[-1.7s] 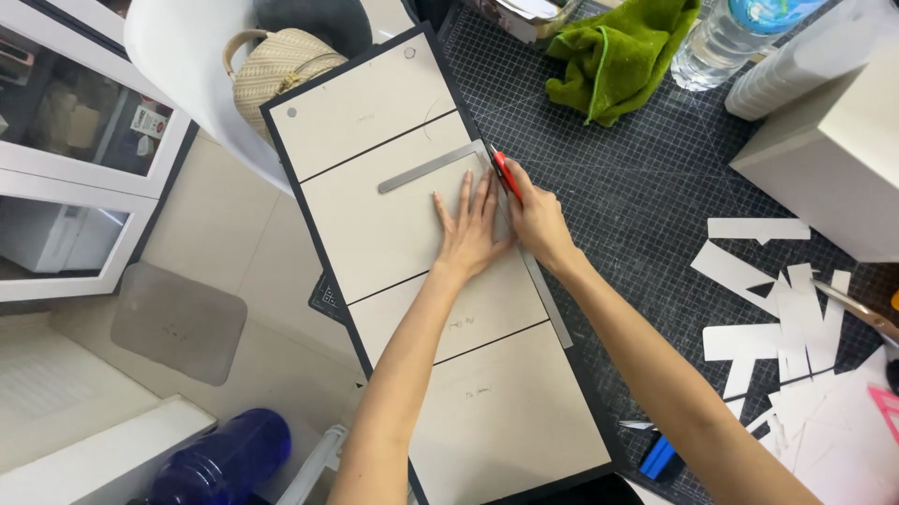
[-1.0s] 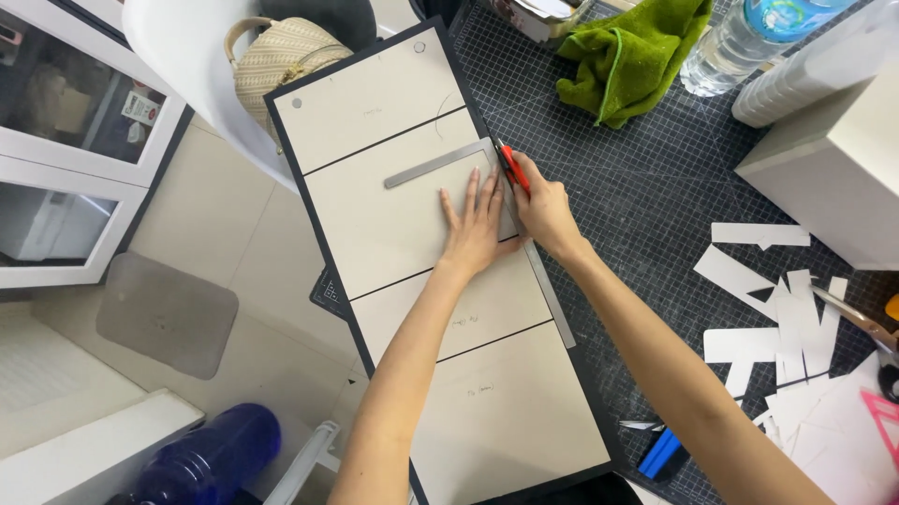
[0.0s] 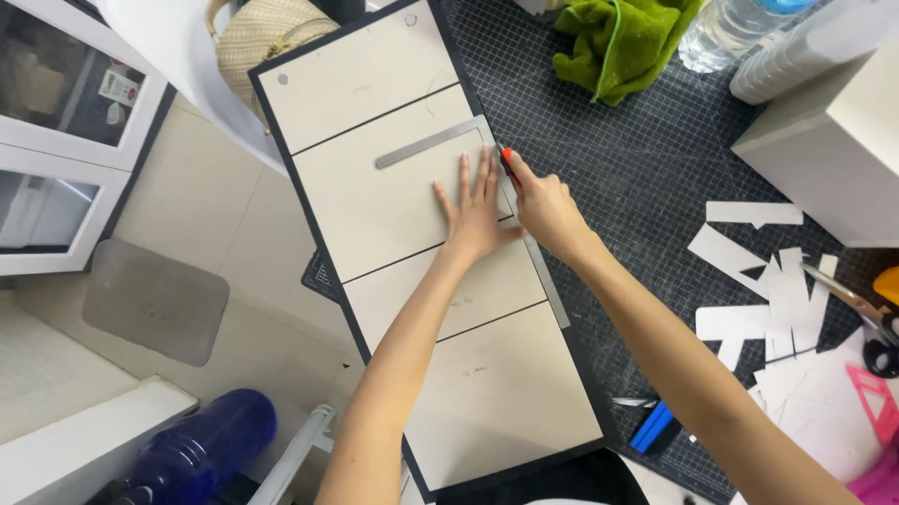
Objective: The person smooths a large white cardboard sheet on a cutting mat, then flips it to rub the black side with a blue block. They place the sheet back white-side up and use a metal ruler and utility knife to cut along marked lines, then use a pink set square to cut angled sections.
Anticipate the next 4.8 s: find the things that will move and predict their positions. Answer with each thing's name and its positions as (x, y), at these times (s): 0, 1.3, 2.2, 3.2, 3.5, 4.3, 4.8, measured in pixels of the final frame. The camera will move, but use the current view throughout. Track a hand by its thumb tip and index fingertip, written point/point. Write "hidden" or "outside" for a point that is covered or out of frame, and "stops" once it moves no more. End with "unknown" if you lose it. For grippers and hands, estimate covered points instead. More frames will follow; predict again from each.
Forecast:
white cardboard sheet with black border: (428, 252) (423, 252) (432, 242) (435, 224) stops
L-shaped metal ruler: (517, 210) (514, 205) (523, 209) (547, 241) (562, 242) (560, 230) (559, 232)
red utility knife: (510, 166) (548, 267) (560, 250) (636, 317) (641, 314) (585, 227) (580, 228)
left hand: (523, 232)/(497, 159) (520, 243)/(494, 163) (521, 472)/(537, 413) (557, 414)/(575, 371) (573, 280)/(573, 240) (585, 276)/(555, 220) (583, 289)/(552, 220)
right hand: (519, 186)/(508, 154) (558, 294)/(545, 255) (558, 284)/(569, 281) (621, 344)/(632, 325) (617, 335)/(639, 314) (588, 247)/(580, 215) (587, 248)/(574, 216)

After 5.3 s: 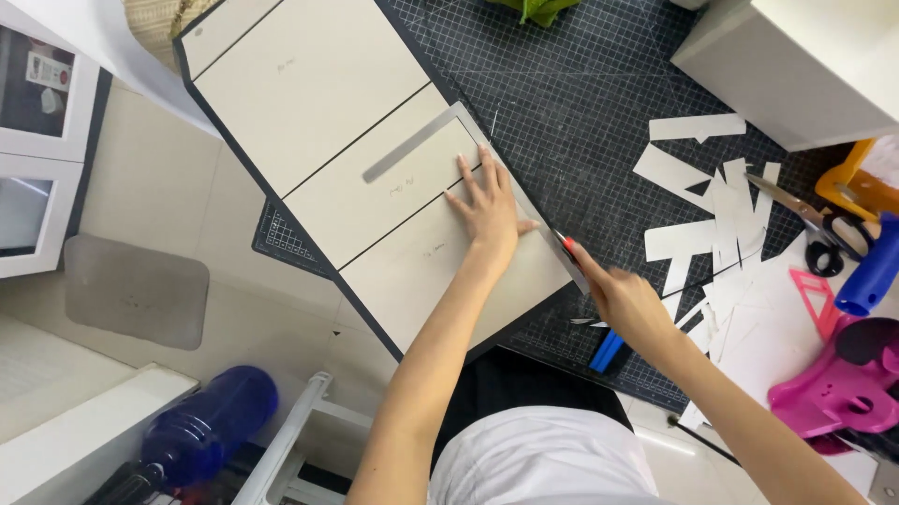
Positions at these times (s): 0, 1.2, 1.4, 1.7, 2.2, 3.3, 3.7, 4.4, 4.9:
white cardboard sheet with black border: (375, 171) (380, 184) (387, 171) (385, 178) (368, 181) (405, 147) (412, 147) (409, 142) (405, 141)
L-shaped metal ruler: (508, 177) (515, 184) (521, 182) (522, 178) (535, 166) (581, 197) (576, 198) (563, 205) (562, 212)
red utility knife: (575, 254) (731, 242) (600, 212) (577, 215) (611, 225) (592, 287) (592, 284) (634, 210) (627, 153)
left hand: (533, 229)/(497, 166) (278, 197)/(248, 193) (232, 158)/(239, 157) (249, 125)/(253, 119) (208, 150)/(202, 159) (473, 202)/(487, 173) (592, 225)/(613, 170) (555, 240)/(598, 160) (543, 242)/(593, 163)
right hand: (594, 285)/(569, 247) (677, 242)/(720, 254) (576, 239)/(605, 244) (550, 239)/(576, 245) (571, 245)/(596, 243) (548, 278)/(573, 288) (550, 282)/(575, 290) (616, 224)/(645, 199) (618, 172)/(638, 137)

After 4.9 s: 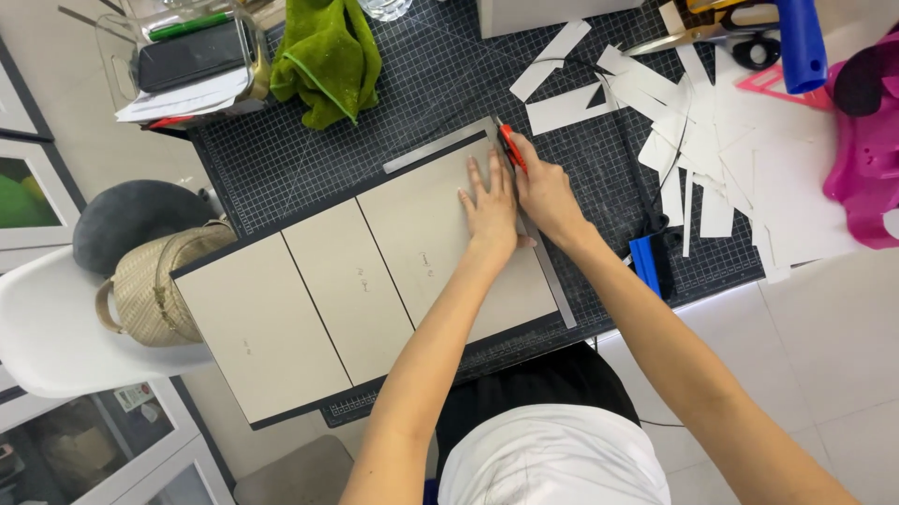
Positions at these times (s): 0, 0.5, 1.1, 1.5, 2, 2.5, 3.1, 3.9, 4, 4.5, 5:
L-shaped metal ruler: (523, 203) (527, 202) (525, 196) (524, 197) (523, 196) (522, 196) (519, 191) (521, 199) (520, 197) (548, 152) (603, 135)
red utility knife: (513, 149) (518, 166) (559, 270) (591, 265) (582, 265) (540, 226) (577, 329) (613, 301) (603, 263) (615, 195) (638, 196)
left hand: (523, 249)/(503, 164) (532, 251)/(504, 161) (532, 246)/(501, 162) (536, 255)/(509, 176) (544, 262)/(511, 181) (537, 271)/(506, 182) (543, 268)/(504, 179) (539, 268)/(505, 183) (539, 269)/(505, 183) (501, 287)/(480, 235) (374, 358)/(343, 334)
right hand: (520, 167)/(509, 132) (525, 189)/(512, 158) (569, 294)/(555, 262) (586, 283)/(588, 248) (576, 282)/(578, 248) (543, 246)/(535, 210) (586, 360)/(575, 321) (613, 319)/(614, 282) (592, 285)/(604, 247) (581, 228)/(616, 207) (628, 232)/(645, 216)

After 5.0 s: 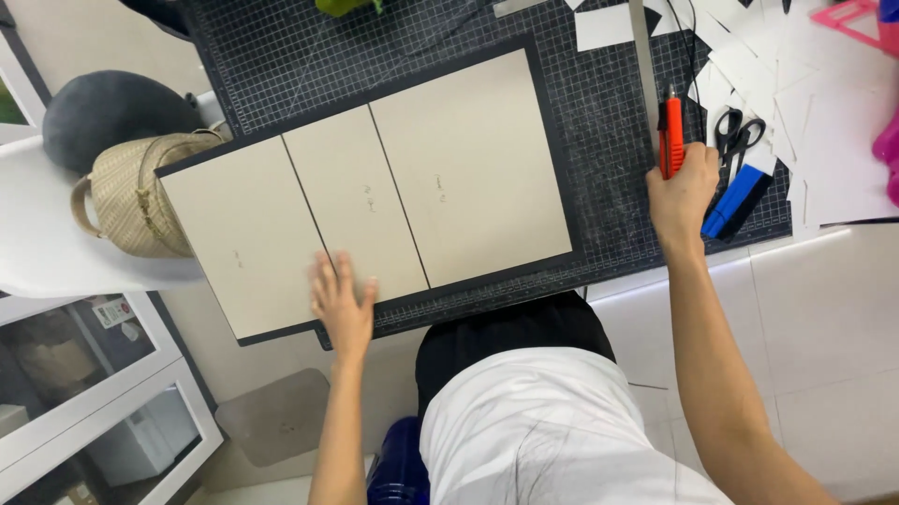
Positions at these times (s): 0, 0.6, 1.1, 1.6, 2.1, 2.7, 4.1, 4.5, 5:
white cardboard sheet with black border: (362, 194) (363, 193) (292, 219) (312, 234) (334, 230) (335, 216) stops
L-shaped metal ruler: (645, 63) (643, 45) (637, 65) stops
red utility knife: (671, 135) (665, 165) (656, 182) stops
pink set square: (854, 21) (854, 21) (854, 21) (854, 21) (760, 76) (453, 89) (450, 95) (451, 92) (458, 90)
left hand: (374, 280)/(342, 253) (209, 340)/(229, 306) unknown
right hand: (656, 172)/(679, 155) (625, 204)/(646, 184) (561, 248)/(584, 213) (835, 54)/(872, 18) (769, 89)/(767, 81) (468, 90)/(474, 86) (476, 120)/(476, 94) (473, 123)/(472, 91) (656, 142)/(684, 114)

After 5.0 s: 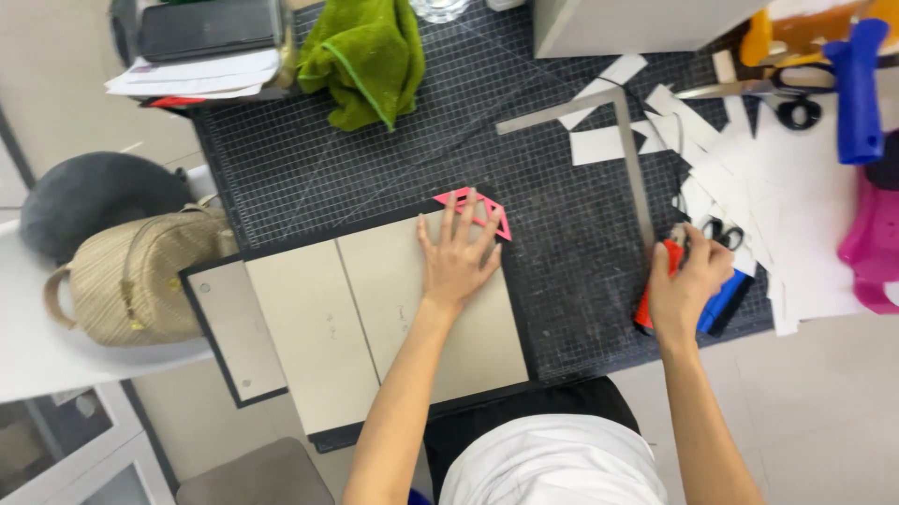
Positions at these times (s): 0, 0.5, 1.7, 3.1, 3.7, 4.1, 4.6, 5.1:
white cardboard sheet with black border: (351, 320) (352, 323) (348, 324) (368, 316) (385, 310) (393, 315) stops
red utility knife: (660, 281) (660, 272) (555, 225) (462, 153) (542, 328) (577, 399) (529, 383) (523, 404)
pink set square: (478, 209) (480, 209) (471, 212) (462, 216) (530, 370) (546, 385) stops
left hand: (498, 245)/(503, 210) (496, 246)/(499, 218) (494, 246)/(494, 223) (495, 381)/(517, 362) (508, 370)/(537, 351) (517, 379)/(545, 349) (514, 375)/(535, 346) (522, 377)/(542, 348)
right hand: (660, 251)/(685, 230) (644, 276)/(679, 258) (577, 239)/(536, 218) (481, 195)/(480, 176) (509, 350)/(537, 350) (567, 404)/(572, 407) (523, 413)/(540, 381) (517, 448)/(532, 408)

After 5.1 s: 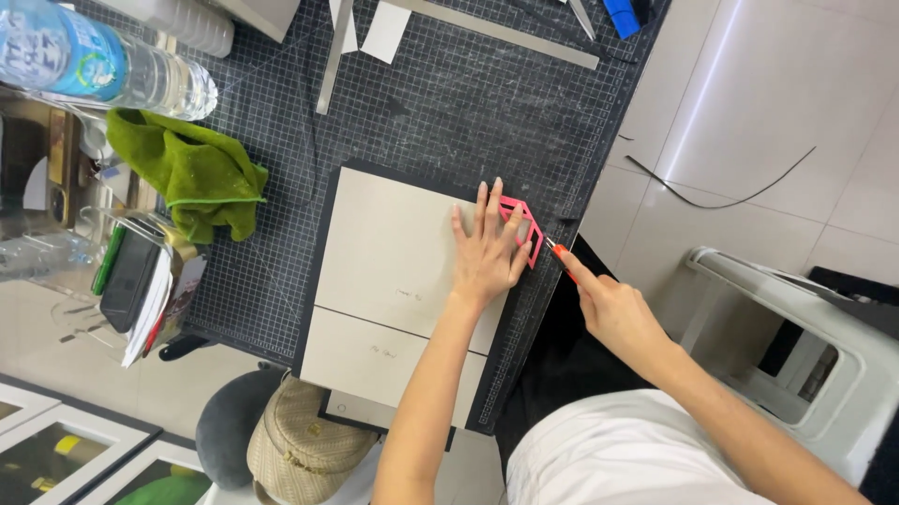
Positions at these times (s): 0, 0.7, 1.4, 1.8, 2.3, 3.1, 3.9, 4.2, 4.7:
white cardboard sheet with black border: (399, 306) (400, 316) outside outside outside (389, 336) (363, 342) (359, 339) (356, 340)
red utility knife: (566, 258) (511, 214) (605, 157) (512, 152) (571, 110) (446, 140) (327, 128) (331, 123) (336, 144)
pink set square: (523, 226) (519, 225) (575, 187) (498, 193) (555, 151) (434, 190) (345, 179) stops
left hand: (533, 242)/(523, 206) (340, 251)/(299, 255) outside unknown
right hand: (585, 292)/(561, 254) (510, 254)/(528, 223) (578, 201)/(595, 179) (503, 211)/(498, 174) (564, 167)/(556, 129) (446, 185)/(443, 159) (344, 162)/(339, 135) (346, 132)/(310, 124) (358, 142)/(324, 158)

